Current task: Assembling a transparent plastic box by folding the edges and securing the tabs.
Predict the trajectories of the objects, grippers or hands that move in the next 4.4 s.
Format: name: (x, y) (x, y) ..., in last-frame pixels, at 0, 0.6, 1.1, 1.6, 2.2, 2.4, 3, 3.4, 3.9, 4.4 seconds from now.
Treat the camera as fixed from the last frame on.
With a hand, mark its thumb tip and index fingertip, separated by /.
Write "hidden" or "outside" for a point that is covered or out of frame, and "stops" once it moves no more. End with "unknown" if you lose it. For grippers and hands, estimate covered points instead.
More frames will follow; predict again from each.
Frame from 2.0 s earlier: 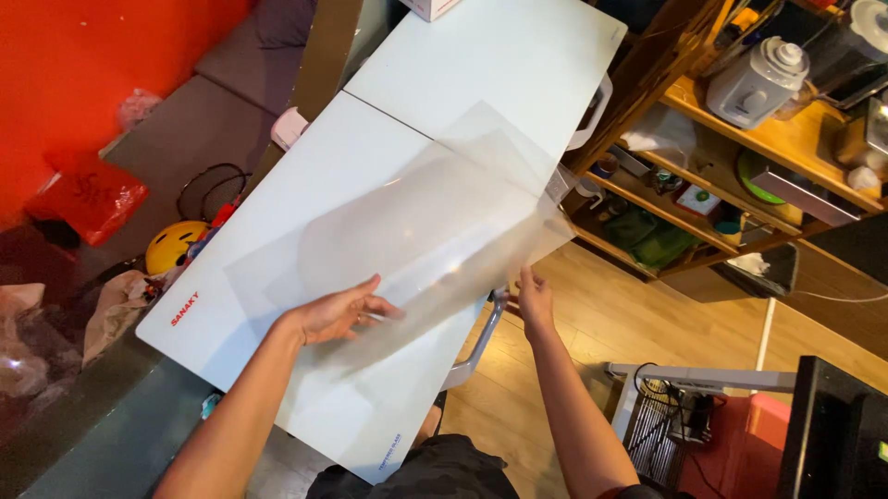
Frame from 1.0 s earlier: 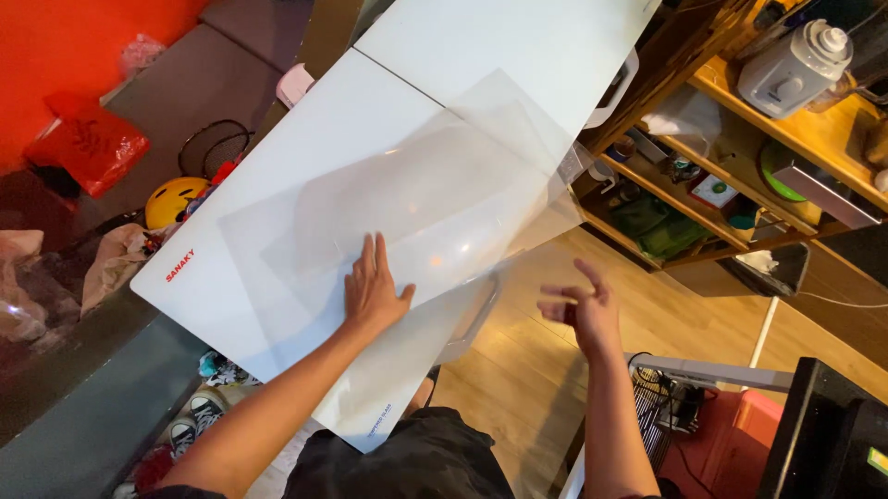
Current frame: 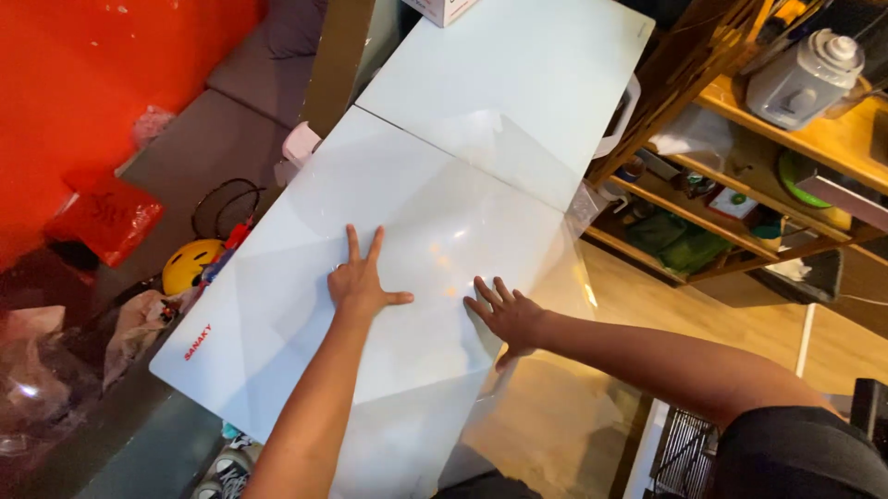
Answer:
transparent plastic box sheet: (409, 312) (406, 312) (411, 318) (410, 317) (411, 307) (414, 303) (422, 263) (427, 256) (413, 251) (404, 255)
left hand: (410, 307)/(375, 226) (330, 225)/(275, 221) (348, 233)/(338, 196) (375, 225)/(335, 190) (322, 200)/(271, 182) (417, 382)/(388, 334) (418, 328)/(401, 271) (485, 414)/(467, 343) (391, 391)/(345, 361) (319, 387)/(315, 347)
right hand: (504, 375)/(469, 297) (475, 193)/(491, 185) (451, 215)/(454, 180) (431, 213)/(455, 176) (470, 180)/(494, 175) (542, 268)/(571, 248) (546, 367)/(549, 352) (514, 370)/(526, 337) (461, 386)/(503, 330) (438, 403)/(484, 343)

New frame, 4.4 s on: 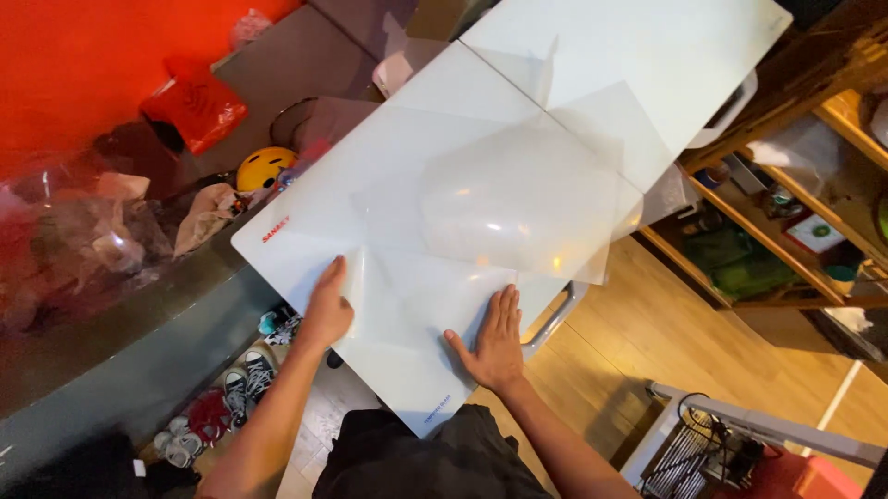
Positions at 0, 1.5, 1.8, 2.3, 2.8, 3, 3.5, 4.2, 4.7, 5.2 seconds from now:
transparent plastic box sheet: (444, 194) (447, 195) (448, 195) (445, 199) (447, 200) (446, 200) (446, 202) (445, 210) (446, 218) (446, 222)
left hand: (343, 298)/(346, 262) (332, 307)/(325, 297) (368, 257)/(333, 217) (469, 290)/(457, 221) (467, 288)/(458, 221) (471, 289)/(458, 221) (473, 286)/(458, 220) (436, 235)/(437, 206) (308, 199)/(268, 182) (315, 206)/(290, 208)
right hand: (448, 333)/(502, 291) (535, 327)/(539, 318) (574, 257)/(607, 253) (578, 223)/(584, 234) (481, 189)/(525, 158) (476, 185)/(524, 151) (475, 238)/(516, 197) (578, 240)/(583, 230) (574, 232)/(584, 219) (591, 238)/(581, 225)

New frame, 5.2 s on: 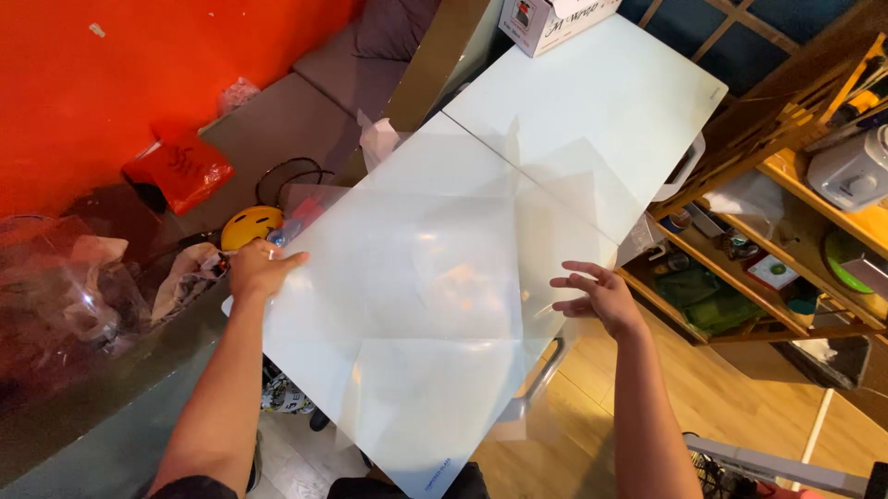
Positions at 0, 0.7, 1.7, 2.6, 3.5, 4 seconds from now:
transparent plastic box sheet: (437, 268) (437, 268) (475, 250) (459, 241) stops
left hand: (308, 257)/(282, 260) (411, 241)/(374, 203) (424, 278)/(390, 245) (359, 277)/(358, 280) (568, 290)/(558, 285) (565, 294)/(559, 284)
right hand: (575, 276)/(565, 265) (576, 277)/(569, 271) (564, 273)/(580, 255) (557, 371)/(556, 362) (572, 278)/(566, 276) (576, 280)/(567, 276)

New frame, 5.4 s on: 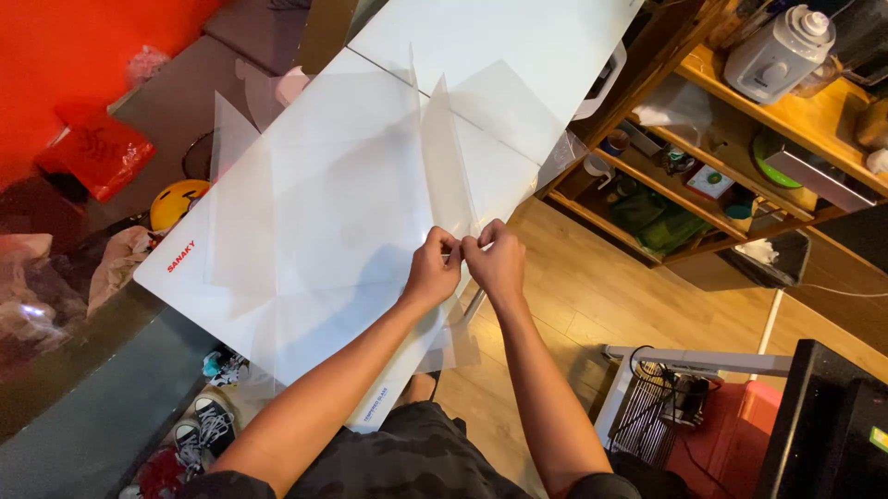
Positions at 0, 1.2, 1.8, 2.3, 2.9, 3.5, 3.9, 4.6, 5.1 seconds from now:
thin clear protective film: hidden (450, 206) (459, 201) (454, 207) (451, 212) (455, 221) (458, 231) (456, 223) (442, 214)
left hand: (460, 246)/(452, 245) (440, 259)/(454, 231) (435, 239)/(423, 229) (438, 254)/(444, 232) (424, 257)/(438, 233) (409, 234)/(414, 201) (426, 195)/(411, 189) (423, 177)/(421, 175) (435, 191)/(437, 180)
right hand: (471, 238)/(486, 248) (468, 229)/(485, 240) (474, 232)/(479, 243) (455, 245)/(471, 251) (461, 249)/(469, 245) (471, 244)/(481, 252) (473, 252)/(485, 270) (487, 264)/(490, 288) (479, 194)/(471, 184)

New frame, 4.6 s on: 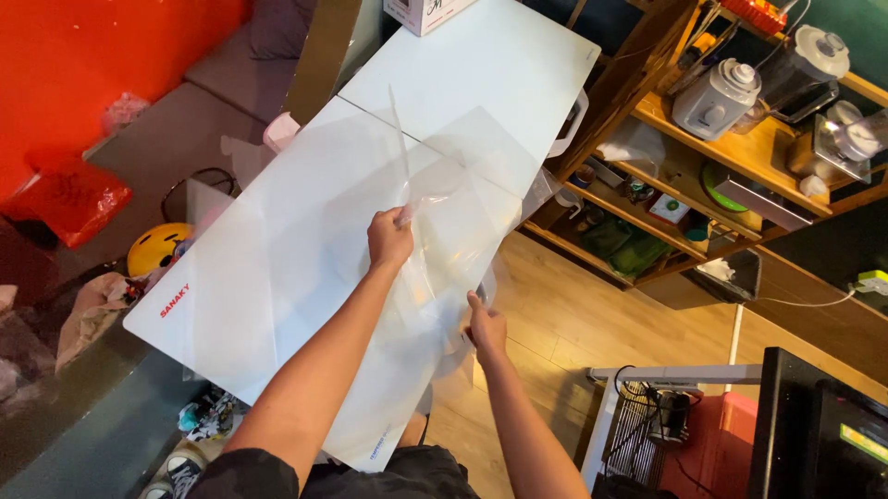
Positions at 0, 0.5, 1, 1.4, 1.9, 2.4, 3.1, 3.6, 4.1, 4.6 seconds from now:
transparent plastic box sheet: (340, 263) (343, 261) (348, 254) (352, 255) (347, 258) (327, 267) (310, 268) (300, 282) (296, 285) (294, 278)
thin clear protective film: (441, 254) (428, 246) (429, 235) (420, 234) (404, 235) (391, 236) (378, 236) (380, 241) (381, 248) (371, 261)
left hand: (408, 211)/(405, 209) (420, 224)/(421, 213) (414, 220)/(414, 213) (399, 215)/(410, 213) (376, 217)/(384, 220) (357, 229)/(357, 225) (349, 229)/(352, 228) (364, 239)/(363, 229) (360, 245)/(368, 240) (327, 215)/(341, 219)
right hand: (473, 291)/(477, 315) (464, 225)/(455, 216) (481, 200)/(449, 193) (476, 190)/(457, 189) (447, 185)/(441, 179) (454, 156)/(452, 145) (458, 157)/(465, 151) (461, 153)/(459, 151) (457, 142)/(466, 139) (430, 143)/(433, 167)

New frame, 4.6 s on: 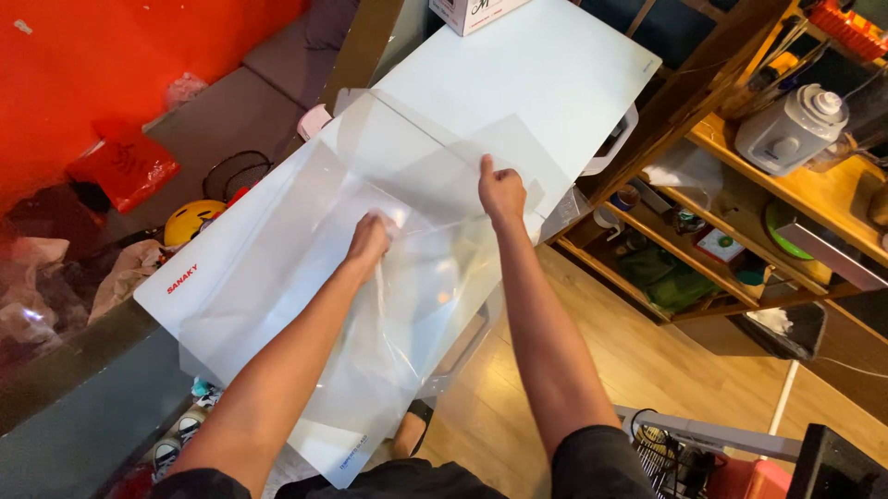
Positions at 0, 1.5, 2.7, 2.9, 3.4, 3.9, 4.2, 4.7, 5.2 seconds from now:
transparent plastic box sheet: (340, 277) (349, 275) (362, 275) stops
thin clear protective film: (416, 270) (405, 283) (403, 283) (402, 284) (392, 283) stops
left hand: (380, 219)/(393, 224) (356, 258)/(383, 240) (474, 221)/(473, 221) (467, 221)/(466, 223) (492, 244)/(486, 215) (482, 249)/(490, 229) (483, 246)/(491, 233) (477, 246)/(485, 236) (478, 248)/(485, 238)
right hand: (491, 160)/(491, 183) (493, 259)/(498, 270) (498, 247)/(498, 228) (495, 242)/(491, 233) (505, 218)/(504, 203) (505, 208)/(518, 205) (513, 198)/(521, 200) (514, 196)/(522, 187) (515, 187)/(516, 190)

